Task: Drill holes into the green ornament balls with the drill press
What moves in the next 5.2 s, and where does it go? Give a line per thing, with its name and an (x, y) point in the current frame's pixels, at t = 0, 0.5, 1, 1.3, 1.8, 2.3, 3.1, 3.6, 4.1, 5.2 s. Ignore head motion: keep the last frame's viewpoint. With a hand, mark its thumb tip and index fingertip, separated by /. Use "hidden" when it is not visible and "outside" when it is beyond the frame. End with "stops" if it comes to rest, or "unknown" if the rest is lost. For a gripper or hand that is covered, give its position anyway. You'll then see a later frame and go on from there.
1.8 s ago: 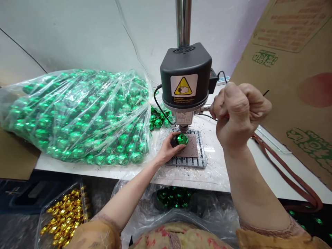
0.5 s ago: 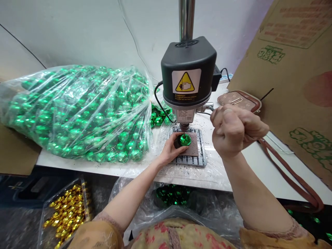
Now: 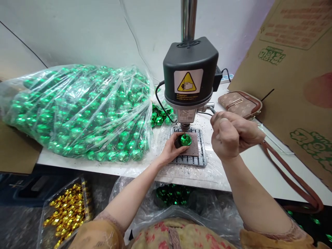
green ornament ball: (186, 140) (186, 140) (187, 189) hidden hidden hidden hidden hidden hidden hidden
green ornament ball: hidden hidden hidden hidden (160, 118) (172, 133) (183, 140) stops
left hand: (190, 146)/(184, 134) (189, 146)/(184, 134) (189, 202)/(196, 191) (178, 193)/(185, 189) (162, 124)/(164, 117) (171, 132)/(169, 127) (188, 144)/(183, 133) stops
right hand: (218, 122)/(229, 139) (217, 121)/(226, 141) (231, 76)/(235, 107) (232, 78)/(234, 110) (232, 81)/(233, 112) (234, 80)/(234, 111) (234, 81)/(230, 112) (229, 93)/(234, 121) (225, 112)/(231, 132) (221, 113)/(228, 135)

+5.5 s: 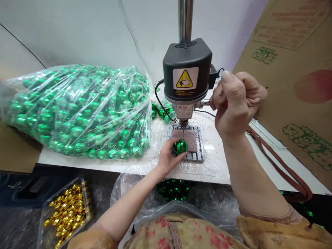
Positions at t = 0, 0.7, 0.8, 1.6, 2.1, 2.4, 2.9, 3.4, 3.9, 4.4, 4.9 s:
green ornament ball: hidden hidden hidden (159, 128) (170, 132) (175, 131) (181, 133) (183, 135) stops
left hand: (186, 153)/(180, 141) (156, 122)/(161, 119) (162, 119)/(166, 114) (153, 121)/(158, 120) (167, 126)/(168, 125) (177, 131)/(172, 127) (184, 134)/(178, 126) (187, 141)/(182, 131) stops
right hand: (221, 71)/(227, 102) (224, 77)/(226, 105) (224, 78)/(226, 106) (225, 79)/(225, 108) (224, 81)/(224, 109) (225, 82)/(226, 111) (225, 81)/(228, 112) (226, 82)/(229, 113) (227, 59)/(228, 96) (220, 96)/(223, 120) (215, 109)/(222, 128)

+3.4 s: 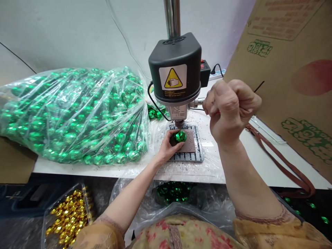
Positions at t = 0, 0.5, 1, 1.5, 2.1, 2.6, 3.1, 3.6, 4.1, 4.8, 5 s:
green ornament ball: hidden hidden hidden hidden hidden hidden hidden hidden (164, 131) (178, 135) (180, 136)
left hand: (184, 141)/(179, 131) (186, 142)/(180, 132) (186, 141)/(180, 132) (186, 141)/(180, 132) (186, 141)/(180, 132) (183, 144)/(177, 137) (170, 179)/(175, 174) (162, 119)/(164, 114) (164, 129)/(165, 123) (181, 140)/(177, 129) (183, 141)/(178, 130)
right hand: (217, 81)/(224, 113) (217, 53)/(222, 95) (213, 96)/(219, 121) (209, 110)/(218, 129) (205, 119)/(218, 135) (213, 65)/(219, 101) (216, 72)/(219, 105) (215, 78)/(219, 109) (215, 79)/(220, 111) (218, 81)/(222, 112) (217, 81)/(221, 111)

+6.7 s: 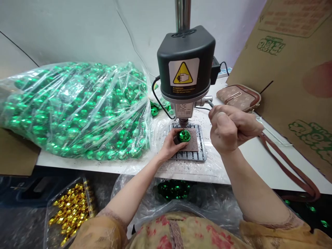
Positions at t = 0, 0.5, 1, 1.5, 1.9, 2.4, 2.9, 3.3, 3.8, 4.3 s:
green ornament ball: (184, 136) (184, 136) (179, 164) hidden hidden hidden hidden hidden hidden hidden
green ornament ball: hidden hidden hidden hidden hidden (156, 115) (171, 131) (178, 132) (181, 133) (183, 134)
drill press feed lever: (211, 104) (209, 102) (207, 102) (205, 101) (205, 93) (205, 95) (207, 100) stops
left hand: (189, 142)/(183, 130) (189, 142)/(182, 131) (183, 174)/(184, 162) (163, 151)/(171, 147) (156, 113)/(159, 111) (154, 112)/(154, 110) (171, 130)/(167, 125) (180, 134)/(174, 127) (184, 139)/(179, 127) (186, 139)/(181, 127)
right hand: (213, 115)/(228, 133) (221, 101)/(226, 128) (227, 58)/(232, 92) (224, 64)/(233, 94) (223, 66)/(232, 96) (229, 62)/(233, 97) (231, 57)/(232, 96) (233, 55)/(232, 96) (231, 59)/(233, 98) (232, 59)/(233, 98)

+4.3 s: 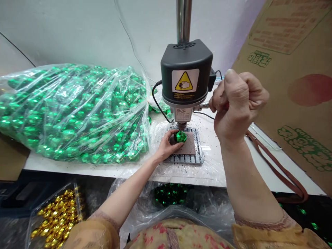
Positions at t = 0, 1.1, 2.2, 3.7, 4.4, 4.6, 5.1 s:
green ornament ball: hidden hidden hidden hidden (165, 133) (169, 133) (176, 135)
left hand: (184, 142)/(179, 131) (186, 145)/(181, 134) (186, 145)/(181, 134) (152, 121)/(154, 118) (162, 128)/(162, 124) (167, 128)/(166, 126) (180, 136)/(173, 132)
right hand: (228, 71)/(228, 104) (224, 89)/(224, 120) (212, 122)/(225, 137) (228, 71)/(226, 102) (228, 71)/(227, 103) (230, 72)/(228, 105) (228, 75)/(229, 107)

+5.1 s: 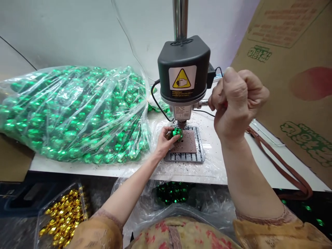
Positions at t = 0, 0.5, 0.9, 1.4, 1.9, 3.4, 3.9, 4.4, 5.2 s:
green ornament ball: (176, 133) (179, 133) (182, 135) (183, 138) (183, 138) (182, 137) (178, 141) hidden hidden
large clear plastic bag of green balls: (83, 115) (83, 115) (83, 115) (83, 115) (83, 115) (83, 115) (83, 115) (83, 115) (75, 111)
left hand: (181, 135)/(173, 130) (182, 137)/(178, 127) (185, 140)/(181, 129) (187, 142)/(182, 132) (188, 143)/(182, 133) (187, 143)/(182, 132) (184, 143)/(178, 136) (169, 190)/(170, 178) (130, 129)/(116, 126)
right hand: (226, 70)/(228, 103) (228, 72)/(228, 105) (228, 72)/(226, 106) (226, 72)/(225, 105) (223, 90)/(227, 119) (209, 123)/(222, 138) (221, 65)/(225, 101) (226, 74)/(227, 104) (223, 79)/(226, 108)

